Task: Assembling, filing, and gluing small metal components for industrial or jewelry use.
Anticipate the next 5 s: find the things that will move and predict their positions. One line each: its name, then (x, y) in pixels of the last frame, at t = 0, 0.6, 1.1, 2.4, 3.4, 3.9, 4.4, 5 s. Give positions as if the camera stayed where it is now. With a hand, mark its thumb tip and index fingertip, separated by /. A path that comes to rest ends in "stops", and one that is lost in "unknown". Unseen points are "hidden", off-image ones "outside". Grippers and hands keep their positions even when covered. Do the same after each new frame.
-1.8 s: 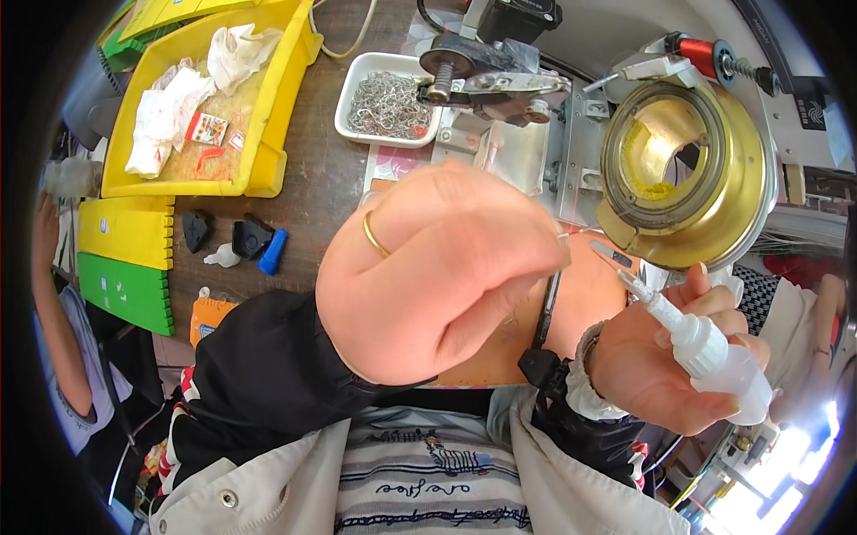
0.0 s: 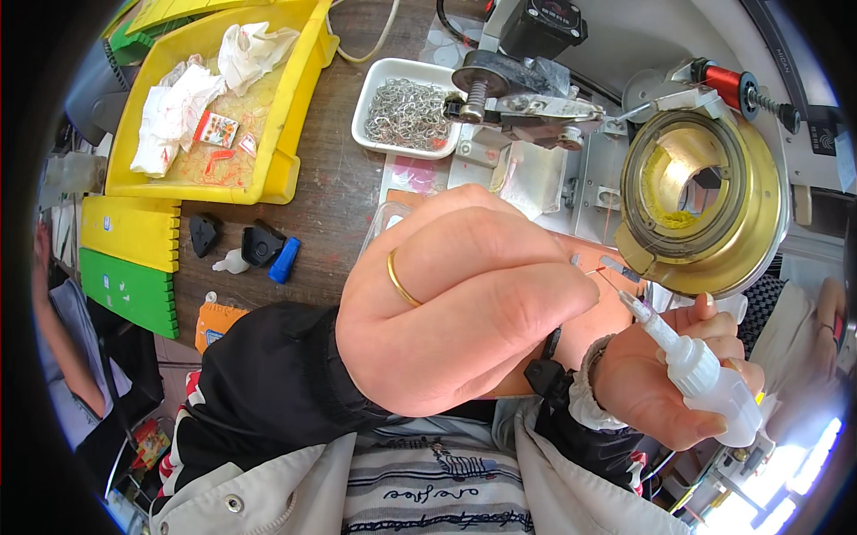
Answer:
white plastic glue bottle: (710, 385) (706, 382) (769, 451) (748, 317) stops
slim black utility knife: (552, 342) (552, 342) (552, 342) (563, 319) (652, 365) (648, 357) (634, 354) (634, 368)
small metal piece with red thread: (593, 272) (590, 270) (538, 243) (552, 227) (593, 268) stops
left hand: (537, 287)/(579, 296) (536, 289)/(576, 296) (510, 245)/(524, 243) (512, 237)/(529, 231) (531, 271)/(579, 286) (536, 273)/(577, 284) (531, 271)/(576, 283) (542, 276)/(572, 283)
right hand: (702, 459)/(731, 367) (705, 456)/(734, 365) (762, 486)/(784, 441) (549, 325)/(560, 301) (630, 459)/(635, 424) (618, 449)/(626, 412) (595, 440)/(608, 406) (617, 435)/(613, 414)

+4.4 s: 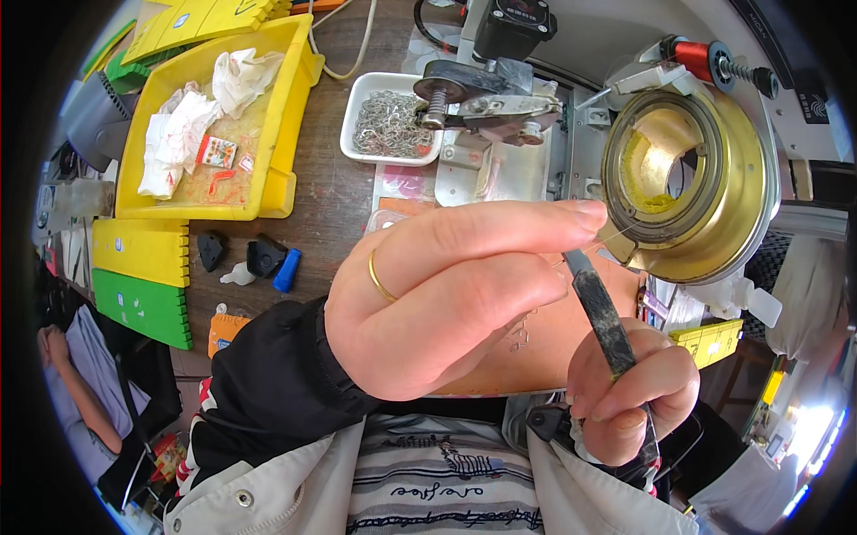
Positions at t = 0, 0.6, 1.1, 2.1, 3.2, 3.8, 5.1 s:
slim black utility knife: (615, 345) (617, 360) (621, 357) (624, 342) (552, 304) stops
small metal piece with red thread: (564, 259) (563, 264) (566, 262) hidden hidden (702, 324) (649, 414)
left hand: (509, 267)/(545, 276) (520, 272)/(544, 277) (534, 273)/(553, 278) (521, 264)/(542, 270) (607, 141)/(610, 127) (676, 339)/(722, 334) (621, 420)/(635, 444)
right hand: (583, 435)/(597, 400) (606, 429)/(604, 408) (585, 425)/(601, 400) (608, 348)/(620, 328) (639, 161)/(639, 141) (692, 328)/(694, 314) (645, 407)/(672, 386)

